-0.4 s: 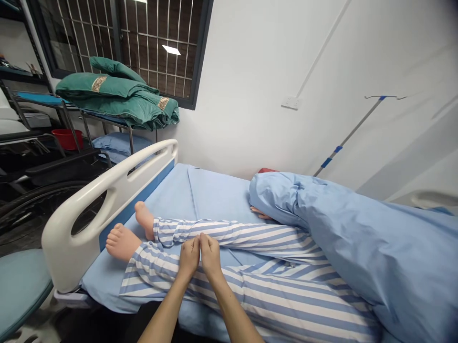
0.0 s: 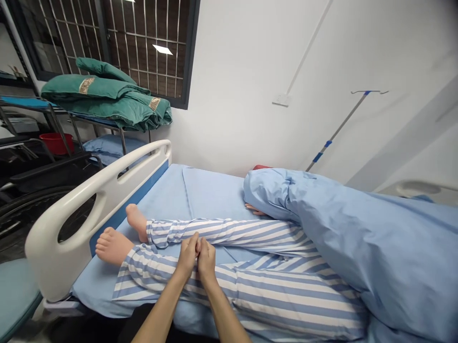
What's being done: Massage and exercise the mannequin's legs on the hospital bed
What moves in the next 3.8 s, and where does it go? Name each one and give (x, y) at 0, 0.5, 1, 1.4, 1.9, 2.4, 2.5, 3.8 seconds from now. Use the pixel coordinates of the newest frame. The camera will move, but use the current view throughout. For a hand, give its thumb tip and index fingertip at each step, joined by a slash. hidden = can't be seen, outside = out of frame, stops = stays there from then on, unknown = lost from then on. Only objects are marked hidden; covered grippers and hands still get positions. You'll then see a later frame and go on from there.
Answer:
left hand: (199, 232)/(197, 248) (198, 238)/(199, 250) (208, 243)/(207, 256) (211, 235)/(208, 250) (210, 242)/(212, 256) (220, 238)/(220, 253) (223, 238)/(221, 253) (231, 241)/(230, 255)
right hand: (204, 237)/(200, 251) (203, 235)/(198, 248) (210, 243)/(206, 255) (214, 243)/(208, 254) (213, 240)/(213, 254) (222, 245)/(215, 252) (224, 245)/(217, 253) (152, 225)/(154, 239)

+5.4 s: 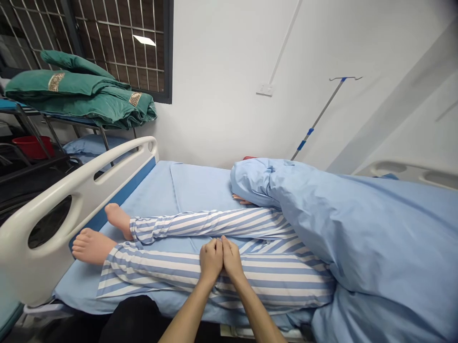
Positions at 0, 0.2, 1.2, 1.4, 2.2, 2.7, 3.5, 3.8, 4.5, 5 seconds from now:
left hand: (219, 239)/(222, 251) (221, 241)/(223, 252) (231, 248)/(234, 258) (232, 249)/(235, 261) (241, 248)/(243, 261) (242, 249)/(243, 264) (251, 247)/(253, 261) (250, 248)/(253, 262) (266, 245)/(265, 258) (263, 248)/(264, 262)

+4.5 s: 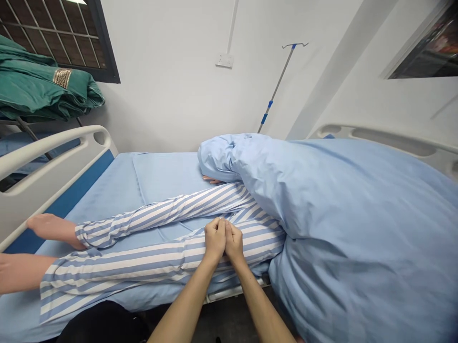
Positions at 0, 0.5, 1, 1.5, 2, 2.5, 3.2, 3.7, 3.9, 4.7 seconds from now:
mannequin's left leg in striped pajamas: (168, 261) (170, 261) (170, 259) (173, 259) (173, 261) (174, 262) (175, 258) (175, 257) (174, 259) (178, 257)
left hand: (222, 220)/(222, 233) (222, 224)/(224, 235) (222, 218)/(222, 231) (229, 221)/(232, 233) (230, 222)/(233, 235) (239, 217)/(241, 229) (242, 219)/(244, 230) (249, 216)/(251, 226) (247, 216)/(250, 226) (258, 212)/(261, 223)
right hand: (226, 223)/(221, 232) (225, 222)/(226, 232) (231, 222)/(235, 234) (234, 220)/(234, 231) (236, 220)/(238, 232) (245, 218)/(242, 229) (253, 214)/(254, 226) (255, 215)/(253, 226) (252, 215)/(253, 226) (265, 215)/(261, 225)

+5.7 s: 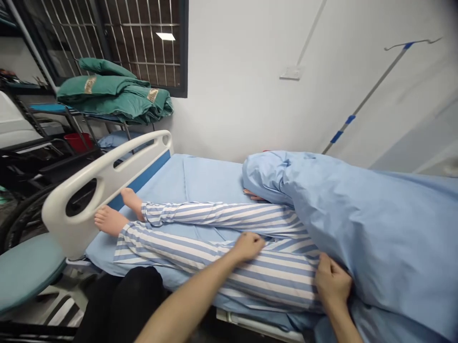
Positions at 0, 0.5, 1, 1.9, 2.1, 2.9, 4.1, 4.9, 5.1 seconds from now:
mannequin's left leg in striped pajamas: (211, 262) (205, 258) (198, 259) (195, 256) (192, 256) (195, 256) stops
left hand: (261, 240)/(258, 250) (136, 207)/(135, 217) (149, 218)/(154, 223) (147, 222)/(151, 224) (140, 209)/(144, 216) (152, 223)/(155, 223) (157, 219)/(160, 224) (161, 215)/(163, 223) (163, 220)/(166, 224)
right hand: (320, 255)/(313, 259) (318, 254)/(317, 264) (248, 226)/(249, 235) (145, 216)/(142, 225) (142, 216)/(139, 225) (148, 215)/(147, 225) (154, 214)/(151, 224) (163, 217)/(158, 224) (163, 217)/(159, 226)

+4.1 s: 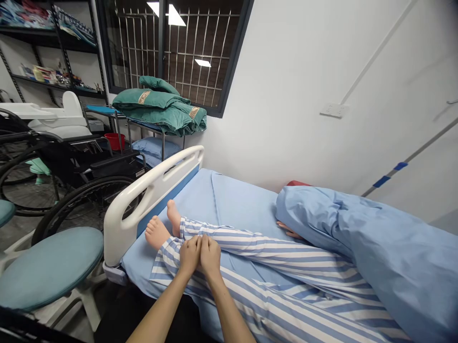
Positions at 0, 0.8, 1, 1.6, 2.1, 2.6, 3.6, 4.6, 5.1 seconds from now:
mannequin's left leg in striped pajamas: (250, 300) (250, 299) (248, 298) (250, 300) (254, 301) (254, 298) (256, 299) (259, 302) (260, 302)
left hand: (200, 238)/(201, 245) (209, 237)/(210, 246) (207, 242)/(208, 247) (209, 242)/(209, 251) (201, 244)/(197, 259) (211, 239)/(208, 252) (216, 241)/(216, 251) (223, 246)/(222, 256) (228, 245)/(227, 257)
right hand: (204, 234)/(198, 245) (213, 240)/(204, 247) (213, 240)/(205, 249) (214, 241)/(207, 248) (214, 241)/(208, 251) (217, 241)/(209, 250) (221, 245)/(213, 251) (228, 247)/(221, 255) (233, 248)/(226, 258)

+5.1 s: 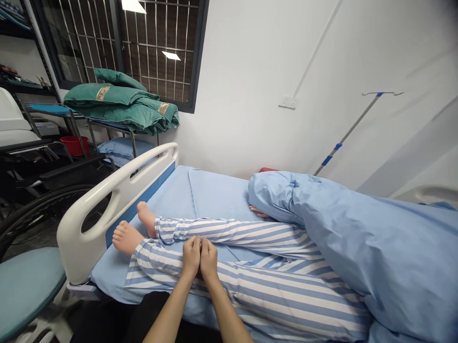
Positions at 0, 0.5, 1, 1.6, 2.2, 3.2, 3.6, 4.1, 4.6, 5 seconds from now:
left hand: (200, 237)/(199, 248) (201, 240)/(203, 251) (202, 239)/(203, 251) (201, 243)/(204, 247) (203, 245)/(205, 253) (208, 241)/(213, 241) (210, 238)/(213, 245) (218, 235)/(220, 246) (216, 239)/(219, 247) (218, 240)/(221, 249)
right hand: (205, 238)/(200, 249) (205, 236)/(201, 248) (207, 241)/(204, 250) (209, 246)/(205, 252) (211, 247)/(210, 255) (220, 242)/(215, 243) (219, 242)/(214, 250) (225, 241)/(217, 250) (224, 240)/(219, 251) (226, 244)/(219, 252)

